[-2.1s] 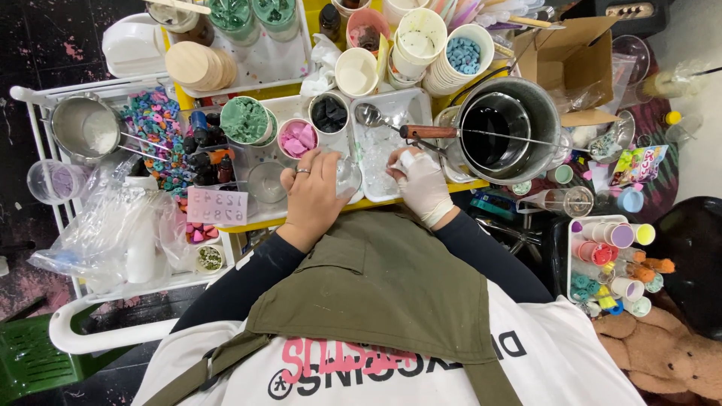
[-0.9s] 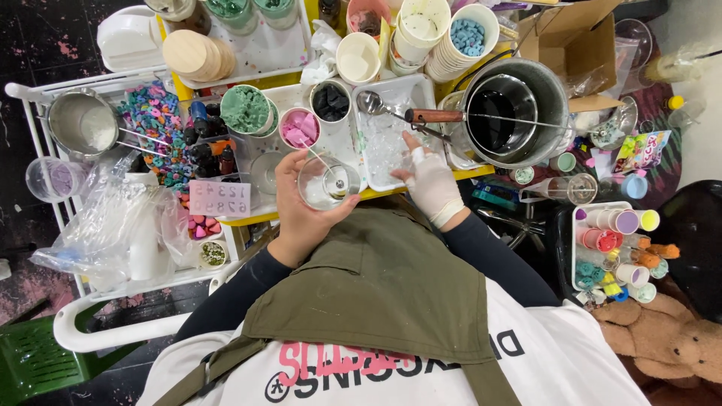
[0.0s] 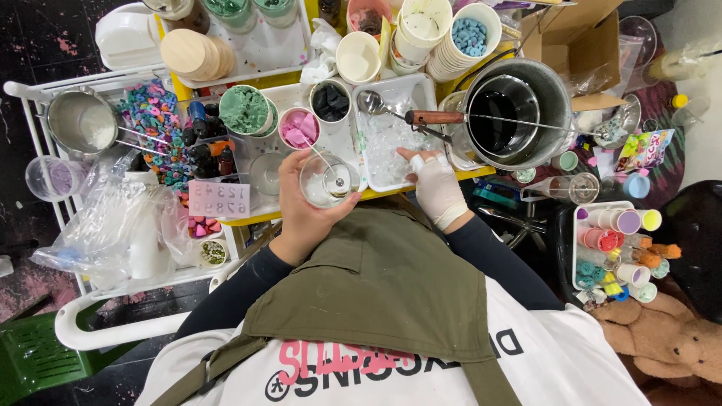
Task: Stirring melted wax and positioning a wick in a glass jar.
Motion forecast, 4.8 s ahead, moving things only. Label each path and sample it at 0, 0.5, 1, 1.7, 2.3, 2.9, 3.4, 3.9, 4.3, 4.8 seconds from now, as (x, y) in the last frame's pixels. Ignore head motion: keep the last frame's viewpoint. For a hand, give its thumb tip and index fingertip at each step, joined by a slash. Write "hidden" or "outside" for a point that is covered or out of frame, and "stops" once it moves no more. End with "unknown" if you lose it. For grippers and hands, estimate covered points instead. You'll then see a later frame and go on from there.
clear glass jar with wick: (328, 180) (325, 180) (325, 182) (328, 182) (329, 183) (320, 181) (318, 181) (325, 181) (376, 181) (410, 174)
clear gel wax cube: hidden hidden hidden hidden hidden hidden (391, 150) (394, 185) (420, 179) hidden
left hand: (355, 195)/(308, 153) (352, 192)/(305, 151) (351, 195)/(304, 151) (354, 197)/(309, 153) (354, 199)/(311, 155) (347, 193)/(302, 151) (346, 196)/(302, 153) (352, 196)/(304, 151) (394, 192)/(356, 145) (424, 182)/(405, 144)
right hand: (413, 175)/(401, 148) (419, 167)/(414, 150) (416, 171)/(423, 158) (409, 165)/(420, 162) (414, 162)/(420, 161) (399, 159)/(400, 153) (393, 159)/(399, 155) (407, 187)/(397, 171) (438, 189)/(438, 173) (430, 191)/(412, 184)

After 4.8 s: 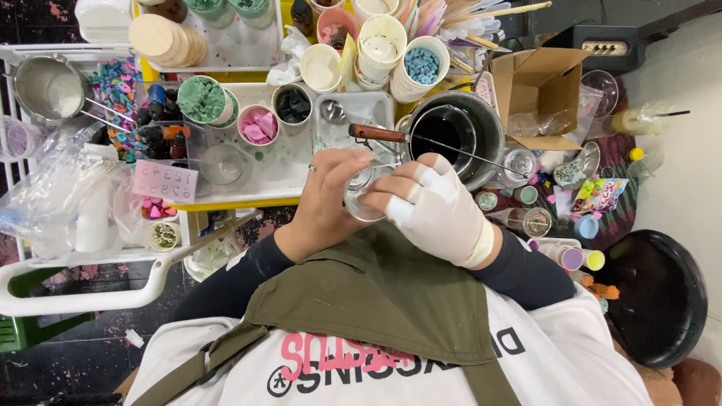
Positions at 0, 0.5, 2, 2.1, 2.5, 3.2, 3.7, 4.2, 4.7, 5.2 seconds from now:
clear glass jar with wick: (368, 189) (375, 185) (371, 175) (371, 175) (367, 170) (362, 162) stops
left hand: (383, 199)/(363, 162) (392, 191)/(374, 155) (387, 185)/(373, 166) (384, 186)/(374, 166) (379, 184)/(375, 170) (377, 170)/(358, 171) (372, 165)/(361, 167) (372, 165)/(364, 161) (381, 164)/(363, 166) (373, 176)/(346, 159)
right hand: (384, 208)/(366, 200) (379, 189)/(376, 180) (362, 238)/(367, 177) (360, 234)/(366, 187) (352, 227)/(366, 168) (351, 229)/(357, 168) (344, 228)/(357, 169) (345, 218)/(361, 173) (342, 219)/(355, 170) (363, 206)/(364, 177)

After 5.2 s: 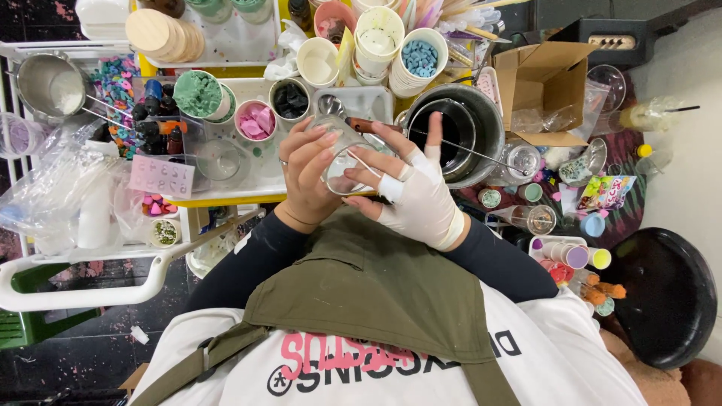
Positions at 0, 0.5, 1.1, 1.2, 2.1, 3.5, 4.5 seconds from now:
clear glass jar with wick: (344, 157) (348, 166) (355, 156) (354, 158) (319, 165) (329, 168) (326, 166)
clear gel wax cube: hidden hidden (350, 164) (349, 167) (315, 161) hidden hidden
left hand: (359, 171)/(330, 154) (363, 166)/(328, 138) (338, 192)/(310, 101) (325, 172)/(328, 104) (270, 137)/(311, 115) (288, 142)/(320, 120) (285, 140)/(316, 118)
right hand: (350, 201)/(350, 173) (350, 193)/(353, 186) (353, 185)/(353, 180) (351, 185)/(350, 180) (355, 197)/(362, 194) (321, 220)/(310, 168) (319, 232)/(319, 161)

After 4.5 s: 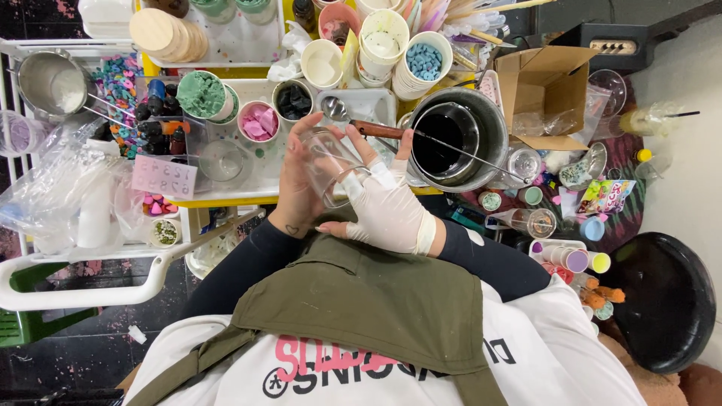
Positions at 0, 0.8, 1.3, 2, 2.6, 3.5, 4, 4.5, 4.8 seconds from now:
clear glass jar with wick: (331, 166) (295, 161) (293, 159) (301, 172) (308, 183) (305, 163) (295, 169) (291, 167) (287, 167)
clear gel wax cube: hidden hidden (290, 158) (301, 168) (312, 179) hidden hidden hidden hidden
left hand: (290, 139)/(320, 117) (254, 129)/(289, 107) (246, 131)/(283, 110) (271, 141)/(310, 107) (287, 129)/(334, 147) (282, 127)/(317, 133) (270, 134)/(304, 137) (265, 127)/(303, 133) (260, 129)/(298, 133)
right hand: (322, 231)/(323, 161) (362, 207)/(367, 203) (368, 174)/(364, 166) (368, 163)/(369, 153) (363, 167)/(364, 160) (365, 174)/(361, 164) (368, 172)/(349, 158) (351, 207)/(352, 183) (354, 202)/(351, 184)

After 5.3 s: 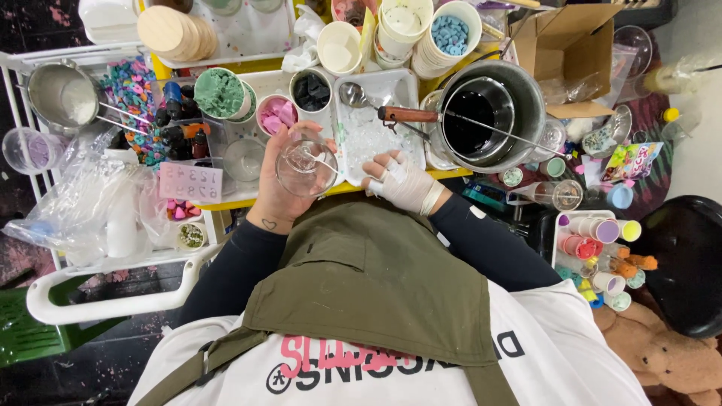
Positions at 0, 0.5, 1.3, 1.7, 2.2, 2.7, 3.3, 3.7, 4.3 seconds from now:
clear glass jar with wick: (306, 164) (307, 176) (340, 189) (346, 194) (344, 186) (338, 183) (329, 181) (327, 183) (314, 172)
clear gel wax cube: (371, 184) (379, 160) (341, 189) hidden hidden hidden hidden hidden hidden
left hand: (278, 124)/(317, 127) (278, 136)/(318, 140) (317, 145)/(349, 154) (329, 150)/(358, 160) (320, 140)/(356, 137) (312, 138)/(346, 142) (299, 136)/(336, 141) (298, 136)/(334, 141) (289, 137)/(333, 138)
right hand: (373, 193)/(368, 182) (389, 155)/(381, 164) (381, 213)/(365, 199) (372, 207)/(366, 188) (358, 232)/(363, 195) (348, 240)/(348, 188) (330, 213)/(334, 180) (331, 212)/(341, 188) (387, 196)/(397, 182)

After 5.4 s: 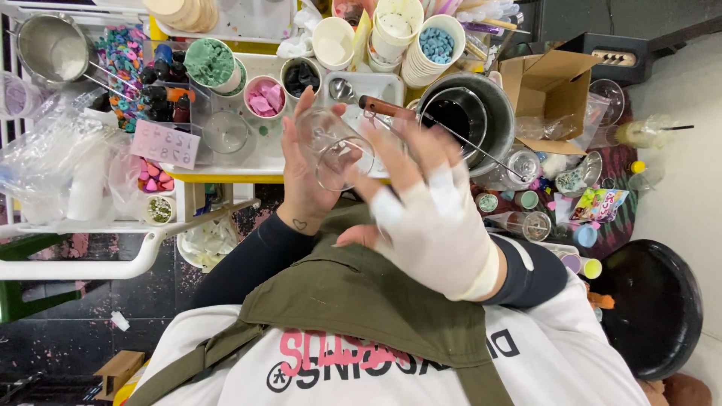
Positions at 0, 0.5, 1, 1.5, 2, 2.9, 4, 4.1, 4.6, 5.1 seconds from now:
clear glass jar with wick: (335, 150) (332, 145) (327, 142) (324, 140) (320, 140) (289, 136) (301, 153) stops
left hand: (280, 119)/(312, 93) (280, 117)/(313, 92) (276, 109)/(316, 85) (273, 104)/(314, 84) (272, 99)/(313, 85) (245, 100)/(282, 84) (258, 118)/(284, 118) (261, 120)/(286, 119) stops
right hand: (345, 240)/(355, 171) (310, 221)/(318, 157) (294, 212)/(311, 145) (287, 208)/(310, 143) (281, 210)/(305, 146) (362, 176)/(361, 160) (362, 171)/(366, 149) (352, 172)/(362, 148) (360, 161)/(363, 150) (361, 168)/(360, 155)

